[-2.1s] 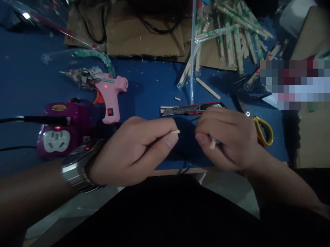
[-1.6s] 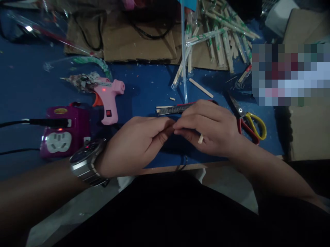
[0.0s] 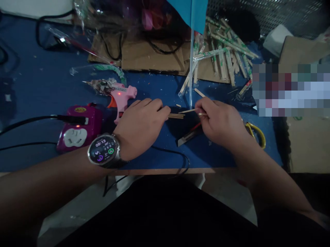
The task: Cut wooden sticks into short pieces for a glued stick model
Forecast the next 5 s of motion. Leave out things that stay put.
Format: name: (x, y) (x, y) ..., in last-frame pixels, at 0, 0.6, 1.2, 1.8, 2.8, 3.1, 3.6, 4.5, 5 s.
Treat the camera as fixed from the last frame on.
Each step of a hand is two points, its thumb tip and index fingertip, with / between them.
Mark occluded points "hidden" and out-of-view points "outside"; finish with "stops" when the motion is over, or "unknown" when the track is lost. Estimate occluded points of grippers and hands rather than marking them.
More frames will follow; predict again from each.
long thin wooden stick: hidden (193, 123) (188, 119) (186, 120) (186, 119) (186, 120) (186, 119) (182, 121) (181, 131)
short wooden stick piece: (188, 111) (175, 113) (173, 114) (172, 114) (172, 114) (172, 114) (172, 114) (176, 114) (176, 114)
left hand: (165, 116)/(164, 119) (162, 118)/(164, 121) (158, 116)/(162, 121) (157, 116)/(158, 122) (156, 119)/(159, 124) (157, 118)/(158, 124) (156, 119)/(158, 125) (179, 126)/(172, 127) (163, 137)/(157, 139)
right hand: (200, 112)/(196, 112) (187, 122)/(186, 122) (181, 118)/(179, 117) (179, 118)/(179, 117) (178, 118)/(178, 116) (178, 118)/(178, 116) (178, 118)/(177, 116) (193, 118)/(174, 103) (201, 128)/(193, 125)

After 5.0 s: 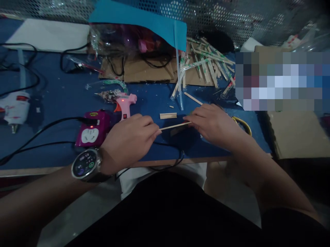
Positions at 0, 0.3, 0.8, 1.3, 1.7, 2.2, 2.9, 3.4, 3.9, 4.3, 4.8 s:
red utility knife: (181, 128) (189, 124) (216, 114) (209, 112) (207, 116) (209, 117) (209, 117) hidden hidden hidden hidden
long thin wooden stick: (174, 126) (179, 130) (181, 136) (182, 130) (178, 130) stops
flat popsicle stick: (193, 99) (193, 99) (193, 99) (193, 99) (193, 99) (194, 98) (194, 100) (189, 103) (172, 121) stops
left hand: (159, 130)/(155, 134) (156, 133)/(155, 137) (159, 138)/(156, 144) (166, 134)/(157, 135) (165, 129)/(161, 124) (164, 121)/(162, 115) (161, 123)/(161, 123) (159, 121)/(160, 125) (159, 118)/(161, 125) (159, 118)/(161, 128) (154, 118)/(158, 125)
right hand: (190, 122)/(185, 121) (194, 124)/(187, 118) (215, 119)/(214, 112) (209, 117)/(205, 108) (206, 108)/(203, 108) (200, 101)/(200, 102) (201, 104)/(199, 105) (198, 107)/(196, 106) (183, 122)/(177, 125) (182, 123)/(174, 123) (183, 123)/(176, 125)

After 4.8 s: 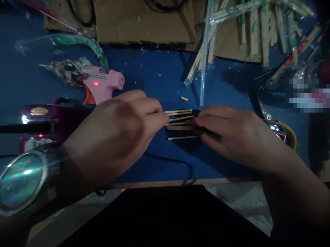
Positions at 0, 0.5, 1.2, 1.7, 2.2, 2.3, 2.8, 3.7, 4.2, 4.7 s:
short wooden stick piece: (178, 111) (178, 111) (178, 111) (178, 111) (178, 111) (178, 111) (180, 111) (176, 103) stops
short wooden stick piece: (179, 114) (179, 114) (179, 114) (179, 114) (179, 114) (179, 114) (181, 113) (177, 108) stops
short wooden stick piece: (181, 119) (181, 119) (181, 119) (181, 119) (181, 119) (181, 119) (183, 117) (180, 111) stops
left hand: (155, 122)/(161, 130) (159, 122)/(159, 128) (161, 124)/(159, 131) (162, 124)/(160, 129) (157, 121)/(159, 123) (157, 120)/(164, 121) (159, 118)/(167, 123) (157, 120)/(162, 125) (157, 120)/(161, 127) (160, 122)/(161, 129)

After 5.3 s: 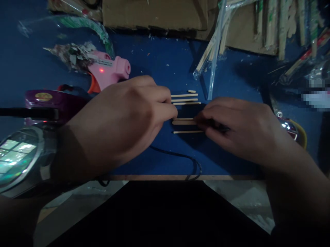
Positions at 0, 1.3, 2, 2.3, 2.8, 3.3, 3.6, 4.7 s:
flat popsicle stick: (187, 123) (187, 122) (187, 122) (187, 122) (191, 122) (194, 123) (194, 123) (199, 123)
short wooden stick piece: (184, 119) (184, 119) (184, 119) (184, 119) (190, 118) hidden hidden (196, 119)
left hand: (164, 115)/(168, 121) (167, 115)/(167, 121) (166, 115)/(168, 122) (166, 116)/(165, 123) (178, 136)/(185, 122) (188, 147)/(193, 119) (187, 150)/(194, 126) (192, 151)/(194, 124)
right hand: (205, 123)/(197, 122) (206, 123)/(194, 123) (206, 123)/(194, 123) (206, 123)/(193, 125) (204, 124)/(194, 125) (204, 122)/(191, 124) (204, 122)/(192, 124) (253, 106)/(237, 97)

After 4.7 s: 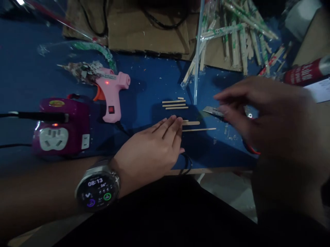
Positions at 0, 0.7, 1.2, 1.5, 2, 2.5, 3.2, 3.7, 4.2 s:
red utility knife: (222, 115) (236, 126) (215, 156) (212, 156) (207, 158) (207, 164) (203, 164) (201, 163) (200, 166)
left hand: (183, 147)/(184, 125) (184, 148)/(184, 123) (182, 145)/(185, 124) (181, 145)/(186, 124) (180, 143)/(185, 123) (177, 140)/(186, 123) stops
right hand: (222, 108)/(212, 102) (230, 129)/(233, 116) (208, 145)/(199, 126) (206, 147)/(195, 124) (201, 152)/(190, 124) (195, 150)/(186, 126) (196, 150)/(191, 127) (196, 151)/(192, 128) (196, 154)/(193, 131)

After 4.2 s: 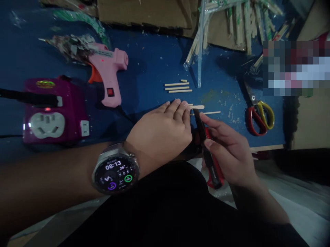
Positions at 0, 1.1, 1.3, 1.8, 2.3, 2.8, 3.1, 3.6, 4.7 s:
red utility knife: (207, 148) (242, 100) (245, 96) (225, 77) stops
flat popsicle stick: (193, 107) (195, 107) (195, 107) (194, 106) (191, 106) (192, 112) (205, 104) (195, 107) (196, 109)
left hand: (181, 126)/(189, 107) (186, 128)/(190, 107) (187, 128)/(189, 108) (187, 128)/(190, 107) (185, 125)/(189, 107) (185, 117)/(188, 106) (201, 109)/(196, 114) (201, 105)/(200, 116) (205, 106)/(199, 121)
right hand: (202, 136)/(198, 114) (230, 109)/(234, 77) (231, 102)/(231, 70) (200, 108)/(192, 101) (200, 105)/(195, 111) (203, 112)/(203, 112) (213, 105)/(208, 103) (215, 113)/(209, 124) (209, 110)/(210, 125)

